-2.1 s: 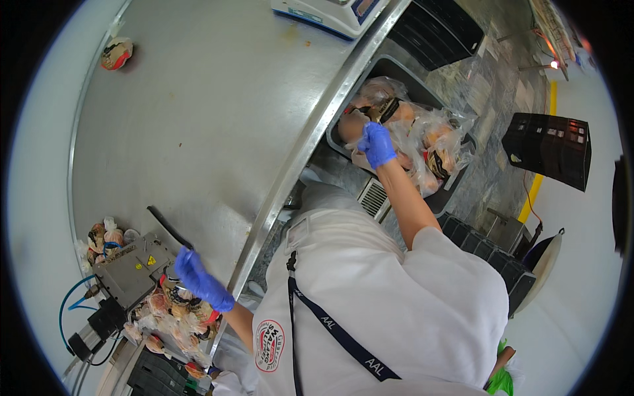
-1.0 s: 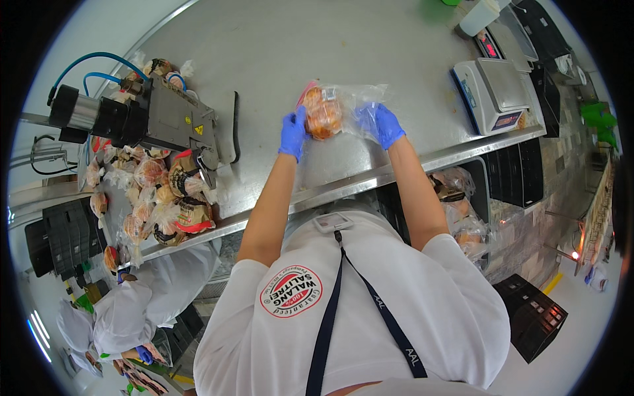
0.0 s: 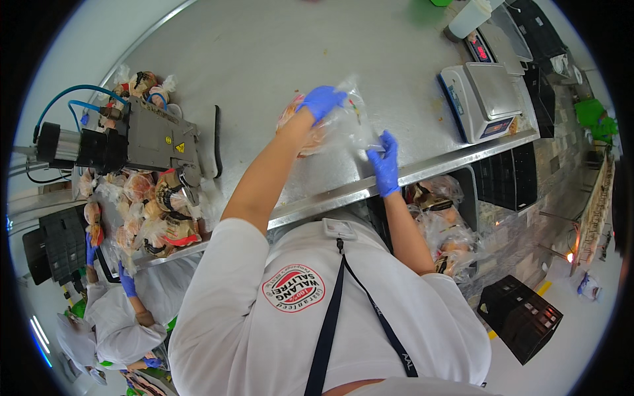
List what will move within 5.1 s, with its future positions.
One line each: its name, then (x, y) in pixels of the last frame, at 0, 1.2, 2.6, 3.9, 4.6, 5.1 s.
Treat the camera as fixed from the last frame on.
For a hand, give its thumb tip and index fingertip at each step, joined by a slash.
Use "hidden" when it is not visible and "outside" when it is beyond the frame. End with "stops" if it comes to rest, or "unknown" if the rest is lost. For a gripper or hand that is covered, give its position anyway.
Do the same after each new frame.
ham in a printed clear plastic bag: (305, 127) (274, 151) (265, 166) (249, 164) (234, 146) (214, 172)
left hand: (343, 101)/(336, 103) (290, 139)/(262, 121) (261, 156)/(257, 154) (231, 159)/(239, 154) (200, 140)/(206, 145) (183, 170)/(185, 162)
right hand: (362, 153)/(377, 134) (287, 123)/(282, 114) (259, 151)/(253, 137) (238, 163)/(234, 135) (237, 169)/(236, 124) (210, 189)/(200, 141)

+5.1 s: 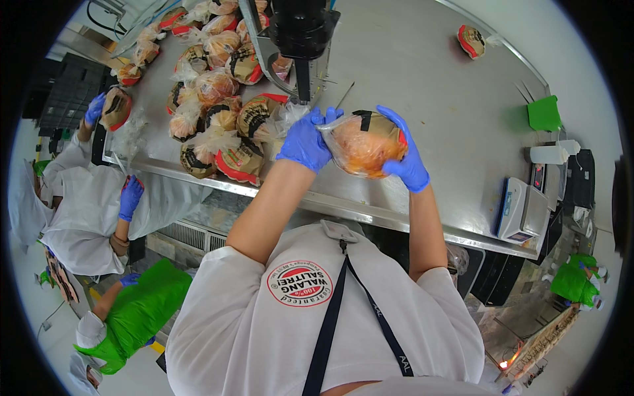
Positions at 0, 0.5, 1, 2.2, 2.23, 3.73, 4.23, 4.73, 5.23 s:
ham in a printed clear plastic bag: (367, 144) (343, 155) (338, 125) (334, 127) (335, 128) hidden hidden hidden hidden
ham in a printed clear plastic bag: hidden hidden hidden hidden hidden (423, 277) (493, 258) (431, 157) (435, 155)
left hand: (315, 113)/(324, 107) (305, 122)/(306, 127) (303, 109)/(304, 111) (299, 105)/(302, 107) (298, 106)/(303, 108) (262, 119)/(252, 106) (418, 226)/(436, 198) (415, 163)/(408, 158) (417, 168)/(418, 169)
right hand: (383, 161)/(383, 110) (374, 137)/(342, 123) (328, 118)/(340, 102) (360, 120)/(344, 112) (358, 119)/(344, 111) (430, 284)/(427, 287) (496, 274)/(491, 282) (466, 190)/(458, 183) (441, 183)/(444, 176)

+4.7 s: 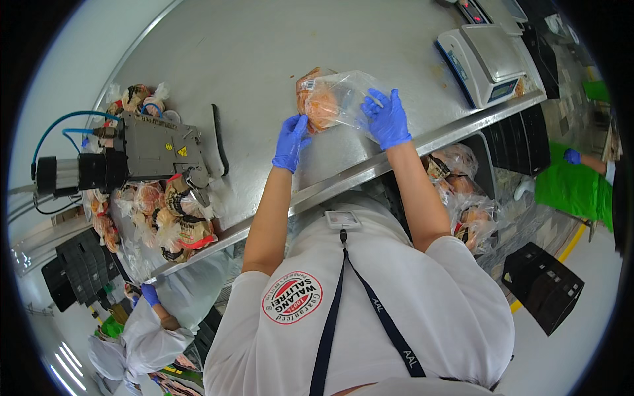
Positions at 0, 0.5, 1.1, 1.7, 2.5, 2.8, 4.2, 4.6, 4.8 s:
ham in a printed clear plastic bag: (319, 100) (326, 92) (343, 87) (327, 92) (306, 106) (296, 117) (271, 138) (270, 129) (270, 125)
left hand: (306, 120)/(305, 118) (322, 117)/(327, 117) (330, 105)/(324, 104) (312, 110)/(318, 102) (330, 123)/(337, 116) (326, 127)/(336, 121) (224, 127)/(227, 121) (222, 129)/(223, 123) (240, 120)/(241, 112)
right hand: (385, 95)/(372, 95) (349, 114)/(350, 103) (360, 120)/(364, 118) (364, 119)/(360, 106) (330, 133)/(332, 120) (329, 139)/(324, 128) (300, 133)/(299, 131) (306, 83)/(301, 64) (278, 129)/(281, 85)

